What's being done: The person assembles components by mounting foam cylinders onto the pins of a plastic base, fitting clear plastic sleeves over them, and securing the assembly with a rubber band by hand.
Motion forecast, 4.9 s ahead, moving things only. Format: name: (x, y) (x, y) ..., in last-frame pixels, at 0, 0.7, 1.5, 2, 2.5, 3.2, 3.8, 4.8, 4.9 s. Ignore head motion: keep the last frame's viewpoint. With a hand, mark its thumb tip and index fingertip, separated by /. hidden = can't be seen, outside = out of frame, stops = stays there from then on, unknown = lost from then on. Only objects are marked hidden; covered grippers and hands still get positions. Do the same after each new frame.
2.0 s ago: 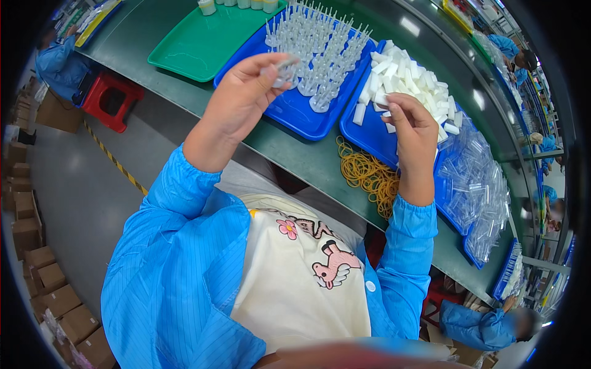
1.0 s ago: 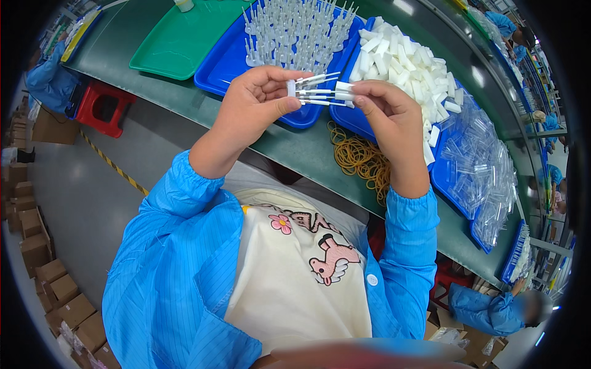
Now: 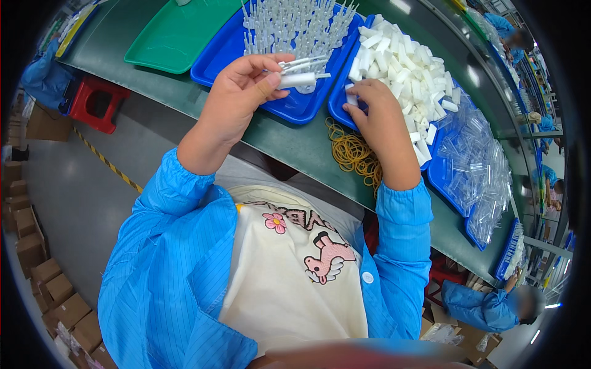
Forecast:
plastic base with pins: (290, 74) (299, 84) (314, 102) (297, 81) (299, 85) (305, 89) (319, 94) (309, 78) (302, 74)
white foam cylinder: (297, 81) (310, 94) (326, 113) (306, 89) (309, 95) (316, 99) (330, 104) hidden hidden
white foam cylinder: (352, 96) (359, 82) (326, 101) (305, 76) hidden hidden hidden hidden hidden
white foam cylinder: hidden hidden hidden (385, 100) (372, 99) (372, 93) (366, 94) (320, 83) (313, 78)
left hand: (277, 77)/(279, 56) (289, 93)/(295, 67) (307, 113)/(314, 90) (291, 87)/(295, 62) (289, 90)/(294, 68) (294, 97)/(300, 71) (310, 107)/(316, 83) (301, 87)/(304, 66) (294, 80)/(296, 63)
right hand: (352, 105)/(352, 91) (368, 90)/(367, 75) (345, 106)/(350, 95) (396, 93)/(399, 83) (376, 103)/(371, 89) (368, 95)/(370, 93) (379, 83)/(368, 94) (413, 87)/(412, 86) (402, 104)/(410, 94)

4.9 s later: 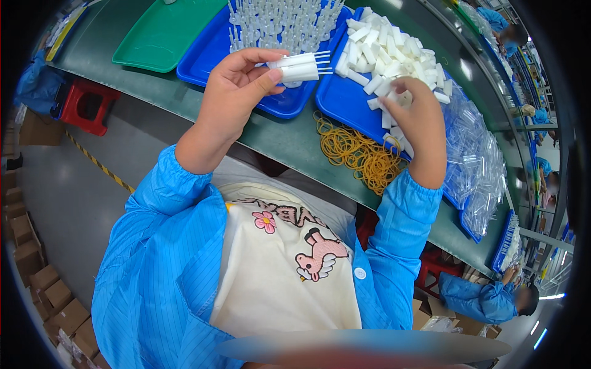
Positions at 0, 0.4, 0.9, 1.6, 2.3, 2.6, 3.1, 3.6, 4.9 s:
plastic base with pins: (288, 69) (291, 81) (295, 78) (314, 98) (295, 80) (295, 80) (297, 85) (301, 86) (307, 91)
white foam cylinder: (299, 72) (301, 86) (307, 86) hidden hidden hidden hidden hidden hidden
white foam cylinder: (377, 103) (383, 101) (376, 75) (331, 91) (308, 74) hidden hidden hidden hidden
white foam cylinder: hidden hidden hidden hidden (382, 106) (381, 99) (379, 84) (356, 82) (319, 88)
left hand: (279, 76)/(281, 57) (283, 86)/(285, 65) (291, 92)/(293, 66) (306, 114)/(315, 87) (287, 94)/(288, 67) (284, 91)/(288, 74) (286, 90)/(290, 69) (294, 102)/(298, 76) (301, 105)/(306, 77)
right hand: (392, 97)/(400, 87) (386, 104)/(392, 91) (383, 84)/(385, 70) (348, 98)/(349, 93) (381, 110)/(383, 92) (384, 113)/(377, 98) (382, 88)/(381, 69) (368, 88)/(374, 68) (340, 97)/(345, 86)

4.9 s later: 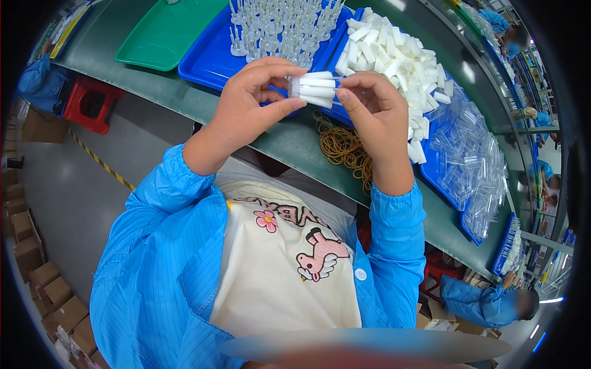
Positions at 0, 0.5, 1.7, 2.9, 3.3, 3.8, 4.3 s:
plastic base with pins: (307, 89) (281, 105) (280, 152) (362, 84) (363, 89) (363, 90) (359, 97)
clear plastic sleeve: hidden hidden (458, 162) (422, 104) (408, 111) (407, 109) (401, 110)
left hand: (300, 103)/(306, 75) (270, 116)/(280, 89) (269, 155)/(283, 135) (345, 100)/(358, 73) (350, 108)/(362, 77) (351, 110)/(362, 77) (349, 112)/(366, 93)
right hand: (340, 95)/(344, 84) (412, 95)/(412, 85) (463, 155)/(467, 146) (432, 118)/(440, 102) (416, 123)/(428, 106) (415, 123)/(426, 106) (408, 123)/(417, 104)

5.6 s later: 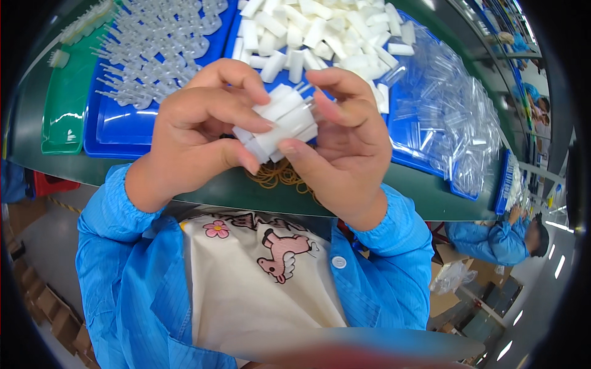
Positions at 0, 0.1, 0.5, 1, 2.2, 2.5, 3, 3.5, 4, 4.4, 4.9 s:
plastic base with pins: (270, 127) (274, 126) (289, 125) (277, 96) (282, 109) (283, 109) (286, 124) (274, 121) (269, 128) (281, 122) (282, 134)
clear plastic sleeve: (294, 125) (298, 124) (313, 125) (298, 116) (301, 128) (303, 128) hidden hidden hidden hidden hidden
clear plastic sleeve: hidden hidden hidden hidden (365, 102) (357, 107) (346, 115) (336, 127) (330, 139) (345, 120) (328, 133)
left hand: (261, 170)/(269, 131) (261, 167)/(269, 124) (272, 162)/(282, 129) (254, 107)/(274, 51) (264, 135)/(278, 86) (268, 144)/(278, 94) (269, 152)/(290, 110) (269, 135)/(282, 111) (288, 146)/(299, 112) (271, 114)/(302, 80) (266, 174)/(316, 97)
right hand: (282, 151)/(319, 109) (283, 152)/(320, 110) (294, 144)/(333, 105) (434, 109)/(431, 95) (370, 115)/(381, 88) (357, 127)/(373, 98) (346, 129)/(357, 99) (335, 147)/(353, 114) (324, 164)/(346, 128) (342, 140)/(358, 108) (341, 146)/(356, 103)

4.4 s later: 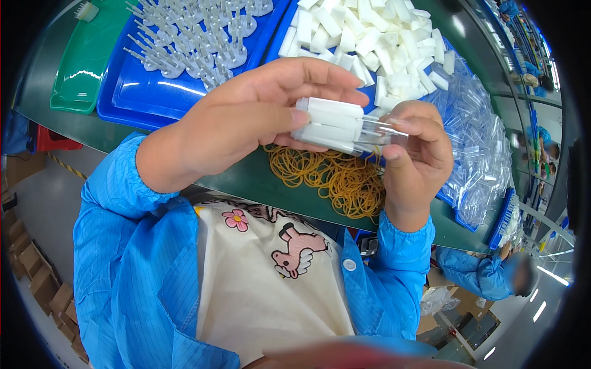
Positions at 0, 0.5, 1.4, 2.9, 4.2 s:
plastic base with pins: (323, 124) (332, 138) (331, 107) (338, 116) (334, 130)
clear plastic sleeve: (380, 134) (365, 143) (348, 122) (354, 133) hidden
clear plastic sleeve: hidden hidden hidden (412, 119) (394, 134)
left hand: (320, 114)/(349, 85) (314, 177)/(367, 107) (319, 135)/(349, 64) (317, 118)/(345, 88) (323, 152)/(351, 120)
right hand: (374, 152)/(396, 125) (375, 159)/(397, 120) (414, 118)/(425, 99) (420, 138)/(428, 114) (406, 146)/(418, 124)

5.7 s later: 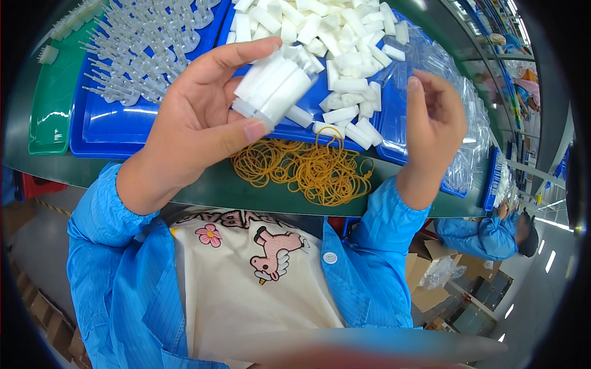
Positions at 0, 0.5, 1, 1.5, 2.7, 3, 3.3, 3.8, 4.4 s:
plastic base with pins: (269, 92) (279, 93) (285, 110) (288, 109) (285, 118) (284, 117) (281, 113) (284, 118) (282, 123)
clear plastic sleeve: (286, 93) (298, 102) (307, 120) (303, 121) hidden hidden hidden hidden hidden
clear plastic sleeve: hidden hidden (385, 95) (356, 108) (342, 115) (349, 114) (347, 116) (343, 118) (346, 123)
left hand: (269, 125)/(274, 43) (261, 96)/(283, 50) (262, 126)/(293, 72) (266, 124)/(293, 75) (268, 129)/(304, 104) (268, 129)/(305, 105) (270, 125)/(300, 95) (269, 129)/(307, 108) (271, 131)/(302, 111)
right hand: (401, 86)/(412, 78) (403, 118)/(404, 102) (395, 112)/(403, 101) (374, 125)/(382, 110) (357, 128)/(364, 119) (360, 130)/(367, 123) (354, 135)/(363, 127) (349, 136)/(362, 133) (353, 140)/(360, 133)

